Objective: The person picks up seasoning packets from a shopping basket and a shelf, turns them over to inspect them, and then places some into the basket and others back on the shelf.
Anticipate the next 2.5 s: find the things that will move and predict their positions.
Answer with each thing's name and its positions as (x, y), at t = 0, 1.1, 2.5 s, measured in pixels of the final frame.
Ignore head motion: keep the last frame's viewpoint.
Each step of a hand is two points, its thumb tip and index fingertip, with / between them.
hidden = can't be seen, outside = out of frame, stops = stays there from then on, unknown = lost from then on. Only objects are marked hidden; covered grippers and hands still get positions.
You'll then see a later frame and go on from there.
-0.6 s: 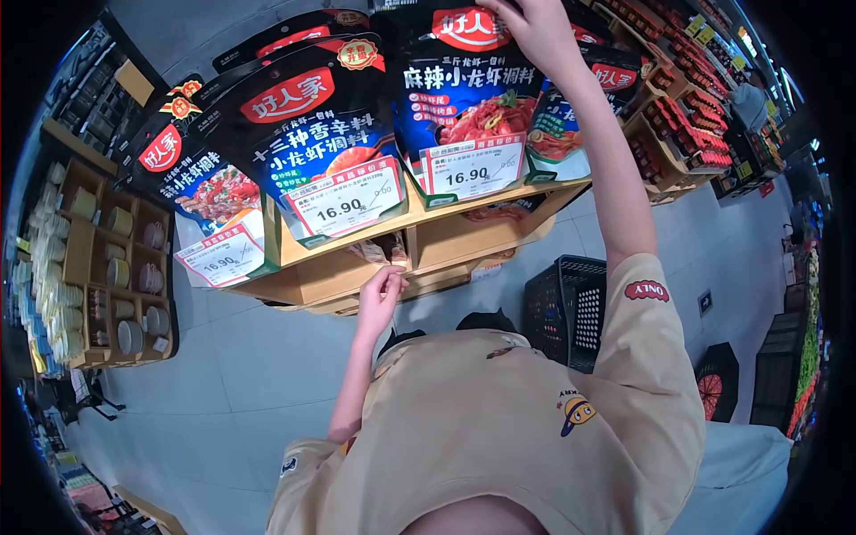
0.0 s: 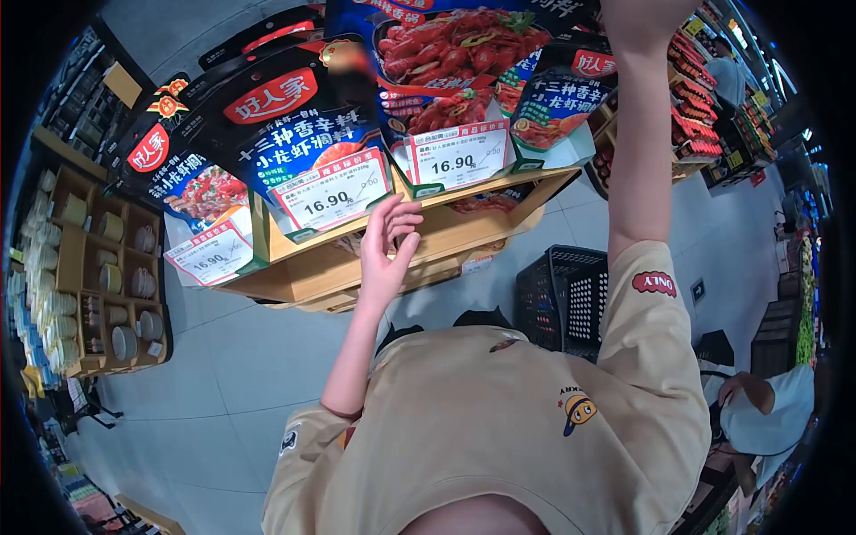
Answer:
blue spicy crayfish seasoning packet: (461, 24) (532, 128) (574, 201)
left hand: (415, 232)/(401, 198) (460, 214)/(457, 158) (495, 302)/(498, 256)

